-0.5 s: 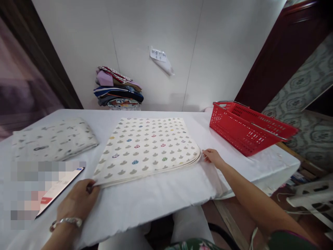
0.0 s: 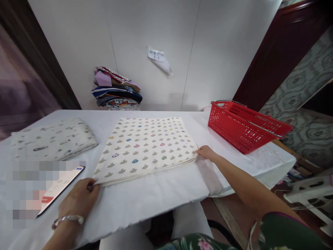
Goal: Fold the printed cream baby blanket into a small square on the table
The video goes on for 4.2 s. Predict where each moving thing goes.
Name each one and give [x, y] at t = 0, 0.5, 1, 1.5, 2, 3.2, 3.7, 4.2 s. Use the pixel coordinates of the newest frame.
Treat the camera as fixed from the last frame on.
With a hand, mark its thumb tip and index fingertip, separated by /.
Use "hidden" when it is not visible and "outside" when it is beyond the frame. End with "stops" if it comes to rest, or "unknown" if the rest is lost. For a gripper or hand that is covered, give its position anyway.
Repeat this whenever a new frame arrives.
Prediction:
cream mushroom-print baby blanket: [149, 144] [148, 144] [150, 143] [154, 144] [155, 143] stops
right hand: [195, 151]/[199, 154] [197, 154]/[200, 156] [198, 155]/[199, 157] [199, 154]/[200, 153] [177, 168]/[175, 168] [177, 165]/[174, 166] [179, 165]/[175, 166] [178, 169]/[174, 170]

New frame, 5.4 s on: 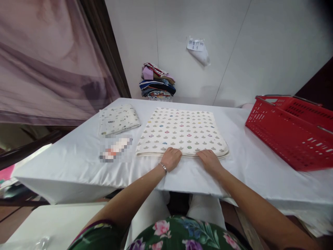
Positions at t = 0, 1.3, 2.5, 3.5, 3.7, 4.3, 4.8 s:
left hand: [180, 155]/[180, 157] [188, 157]/[188, 159] [175, 157]/[176, 157] [159, 156]/[163, 155] [156, 156]/[159, 155] [152, 158]/[155, 159] [154, 157]/[157, 154]
right hand: [201, 157]/[196, 155] [200, 157]/[195, 156] [200, 158]/[196, 158] [199, 160]/[196, 159] [199, 160]/[196, 159] [198, 161]/[194, 159] [176, 158]/[172, 155]

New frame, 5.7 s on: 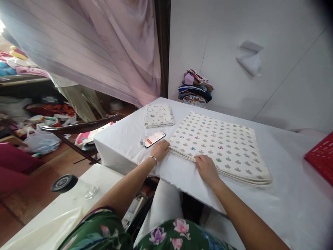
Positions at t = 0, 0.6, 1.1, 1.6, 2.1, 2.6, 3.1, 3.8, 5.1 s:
left hand: [168, 148]/[170, 147] [167, 149]/[168, 148] [165, 150]/[168, 149] [175, 155]/[179, 153] [171, 152]/[174, 153] [172, 153]/[176, 152] [169, 151]/[170, 153] [166, 153]/[168, 155] [164, 151]/[167, 151]

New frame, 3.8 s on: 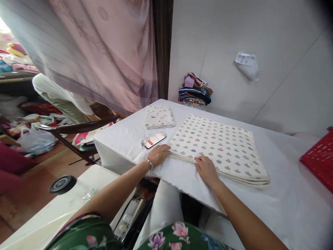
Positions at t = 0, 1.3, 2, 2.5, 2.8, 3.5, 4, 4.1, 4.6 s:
cream mushroom-print baby blanket: [218, 145] [214, 142] [210, 141] stops
left hand: [167, 154]/[169, 156] [166, 152]/[168, 152] [185, 161]/[187, 152] stops
right hand: [198, 164]/[195, 160] [197, 163]/[194, 160] [226, 175]/[223, 169] [259, 190]/[255, 180] [266, 188]/[258, 183] [262, 179]/[266, 182] [262, 180]/[266, 184] [260, 180]/[266, 183] [259, 179]/[271, 185]

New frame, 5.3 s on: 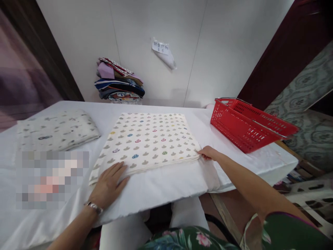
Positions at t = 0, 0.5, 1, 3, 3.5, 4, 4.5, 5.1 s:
left hand: [127, 179]/[126, 167] [127, 176]/[126, 170] [129, 179]/[125, 166] [114, 183]/[118, 173] [89, 192]/[105, 174] [87, 190]/[105, 174] [94, 185]/[102, 171] [96, 184]/[102, 172]
right hand: [196, 153]/[202, 156] [187, 159]/[184, 151] [186, 168]/[182, 157] [196, 150]/[199, 152] [197, 151]/[199, 153] [198, 150]/[198, 149] [200, 153]/[196, 151] [202, 156]/[195, 152]

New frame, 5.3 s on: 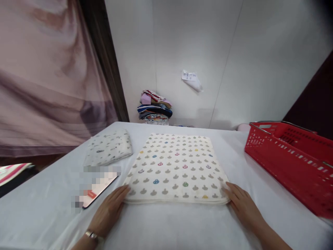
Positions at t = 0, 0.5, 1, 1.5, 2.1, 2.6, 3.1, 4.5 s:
cream mushroom-print baby blanket: [178, 164] [178, 164] [179, 166] [177, 165] [176, 165] [176, 165] [175, 166] [159, 164]
left hand: [120, 202]/[130, 190] [123, 200]/[133, 193] [122, 202]/[132, 196] [148, 207]/[159, 196] [224, 194]/[222, 188] [219, 188]/[217, 186] [215, 189]/[214, 189] [162, 178]/[162, 177]
right hand: [233, 200]/[223, 190] [229, 200]/[221, 195] [233, 204]/[224, 199] [232, 201]/[224, 193] [228, 188]/[221, 187] [220, 166]/[216, 159] [212, 154]/[211, 151] [173, 128]/[172, 126]

